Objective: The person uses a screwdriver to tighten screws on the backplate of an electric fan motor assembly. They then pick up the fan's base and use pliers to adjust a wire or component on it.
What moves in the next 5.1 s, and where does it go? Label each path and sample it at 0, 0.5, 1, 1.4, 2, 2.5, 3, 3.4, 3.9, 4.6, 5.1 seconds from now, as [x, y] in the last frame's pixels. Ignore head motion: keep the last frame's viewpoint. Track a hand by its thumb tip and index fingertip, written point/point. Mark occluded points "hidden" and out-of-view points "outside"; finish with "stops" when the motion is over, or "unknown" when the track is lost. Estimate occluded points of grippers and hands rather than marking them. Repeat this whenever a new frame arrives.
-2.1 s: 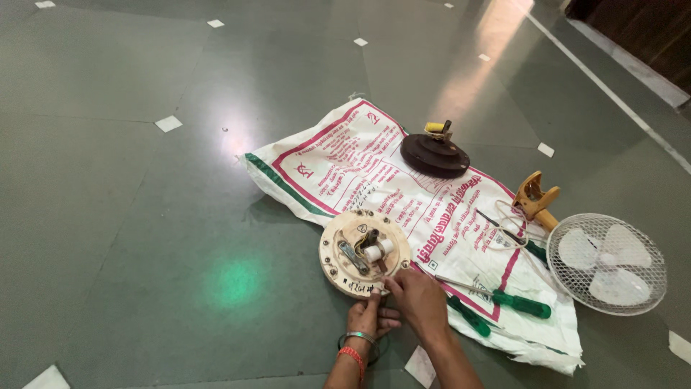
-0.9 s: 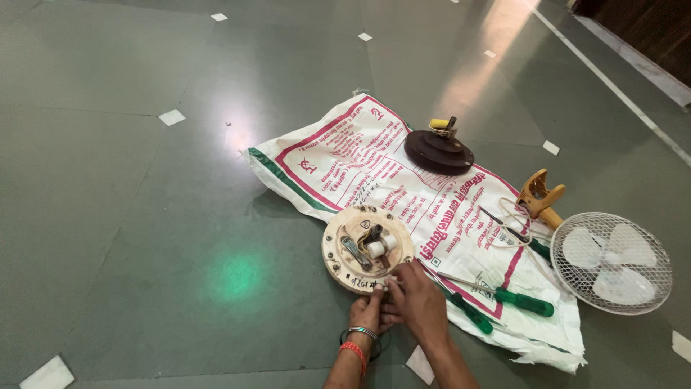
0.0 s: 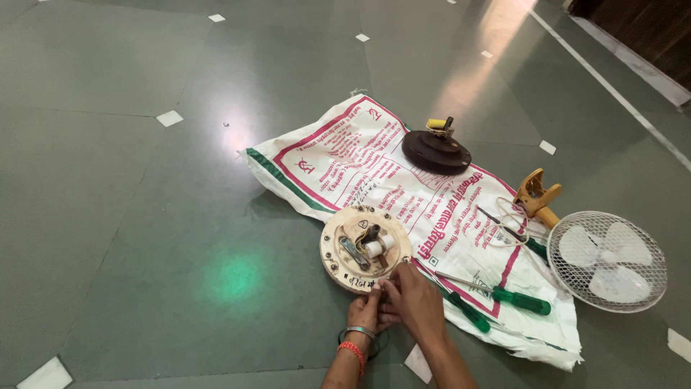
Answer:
small green screwdriver with silver shaft: [463, 307] [463, 307] [463, 307] [463, 307] [463, 307] [463, 307] [463, 307] [441, 290] [394, 274] [382, 269] [385, 267]
left hand: [376, 285]/[388, 295] [377, 284]/[389, 293] [377, 283]/[389, 293] [377, 283]/[389, 295] [377, 282]/[390, 291] [362, 275]/[383, 289] [365, 276]/[379, 289] [373, 277]/[382, 291] stops
right hand: [385, 282]/[396, 279] [390, 281]/[398, 279] [388, 282]/[395, 276] [388, 280]/[399, 282] [387, 278]/[391, 271] [388, 283]/[390, 279] [420, 276]/[431, 270] [445, 297]/[449, 284] [449, 263]/[435, 252] [419, 265]/[418, 257] [425, 266]/[422, 258]

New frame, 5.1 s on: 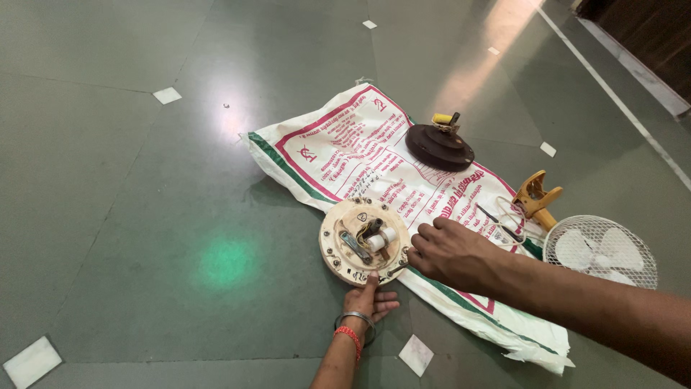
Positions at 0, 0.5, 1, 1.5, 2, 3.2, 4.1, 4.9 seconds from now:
cream fan motor with white capacitor: [365, 242] [364, 240] [365, 242] [365, 242] [364, 243] [360, 242] [363, 243] [446, 219]
small green screwdriver with silver shaft: [404, 267] [400, 272] [404, 270] [399, 272] [399, 271] [443, 290] stops
left hand: [374, 271]/[383, 285] [372, 272]/[381, 284] [373, 273]/[383, 285] [372, 275]/[381, 284] [370, 276]/[381, 288] [355, 268]/[372, 280] [365, 273]/[374, 280] [376, 273]/[383, 285]
right hand: [433, 264]/[430, 256] [420, 272]/[425, 261] [426, 262]/[429, 254] [424, 264]/[429, 254] [421, 263]/[431, 264] [425, 256]/[426, 253] [367, 230]/[382, 224] [454, 203]/[473, 206]

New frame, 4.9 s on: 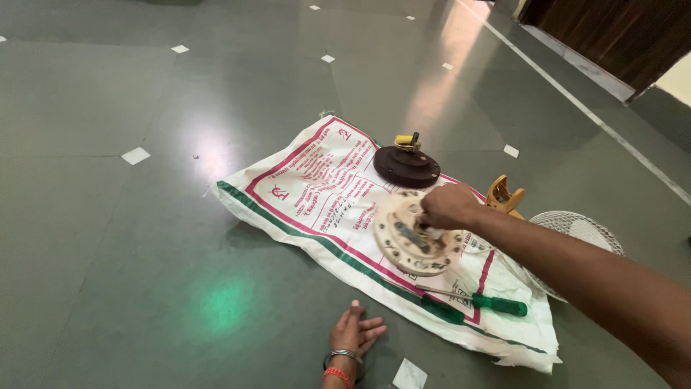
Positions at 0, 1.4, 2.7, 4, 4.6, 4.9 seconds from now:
cream fan motor with white capacitor: [418, 233] [478, 238] stops
dark brown fan motor with yellow capacitor: [407, 165] [407, 165] [406, 157] [360, 236] [363, 245] [369, 246]
left hand: [354, 300]/[364, 310] [383, 197]/[378, 199] [386, 168]/[374, 168] [339, 203]/[323, 232] [350, 211]/[328, 239] [358, 213]/[337, 223]
right hand: [417, 220]/[436, 220] [443, 164]/[445, 172] [421, 168]/[422, 169] [390, 248]/[386, 249] [390, 263]/[388, 272] [400, 272]/[410, 271]

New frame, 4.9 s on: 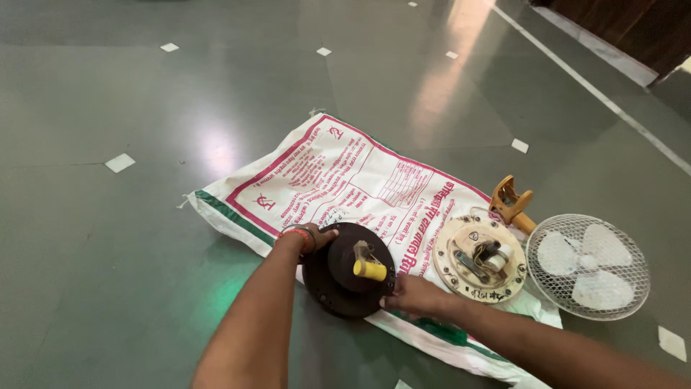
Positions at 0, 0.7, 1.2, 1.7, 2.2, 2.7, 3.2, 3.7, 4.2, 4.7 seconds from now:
left hand: [337, 232]/[317, 241] [370, 272]/[367, 241] [360, 275]/[367, 240] [341, 272]/[360, 234] [342, 279]/[351, 236] [350, 284]/[366, 233] [360, 277]/[351, 237] [360, 276]/[351, 237] [351, 265]/[362, 239] [365, 256]/[359, 238]
right hand: [380, 302]/[395, 299] [380, 276]/[386, 253] [364, 288]/[367, 262] [364, 271]/[356, 253] [385, 257]/[357, 251] [384, 238]/[374, 234] [365, 247]/[367, 241] [360, 242]/[364, 236] [429, 352]/[428, 326] [431, 345]/[437, 328]

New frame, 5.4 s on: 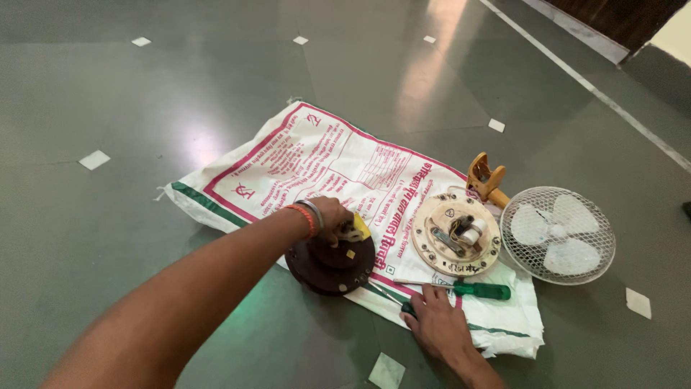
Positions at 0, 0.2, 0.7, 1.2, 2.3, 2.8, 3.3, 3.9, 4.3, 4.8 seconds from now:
cream fan motor with white capacitor: [456, 233] [456, 233] [456, 233] [456, 233] [456, 233] [437, 220] [429, 213] stops
dark brown fan motor with yellow capacitor: [330, 254] [329, 252] [330, 252] [319, 251] [322, 251] [322, 248] [320, 247] [320, 249] [318, 250] [315, 252]
long green screwdriver with black shaft: hidden hidden hidden hidden hidden [492, 229] [486, 227] [492, 230] [532, 293] [422, 289]
small white fan with yellow clamp: [552, 230] [552, 230] [552, 230] [552, 230] [552, 230] [552, 230] [559, 228] [557, 210] stops
left hand: [332, 247]/[346, 222] [331, 244]/[347, 218] [333, 245]/[341, 220] [306, 251]/[307, 230] [310, 259]/[314, 232] [309, 254]/[312, 226] [308, 253]/[312, 227] [307, 254]/[310, 228] [308, 255]/[309, 229] [305, 261]/[308, 233]
right hand: [403, 317]/[415, 299] [403, 317]/[415, 302] [402, 315]/[416, 302] [404, 314]/[418, 300] [496, 261]/[492, 259] [468, 235]/[466, 235] [496, 240]/[495, 227] [501, 249]/[514, 232] [543, 321]/[564, 311] [435, 305]/[450, 288]

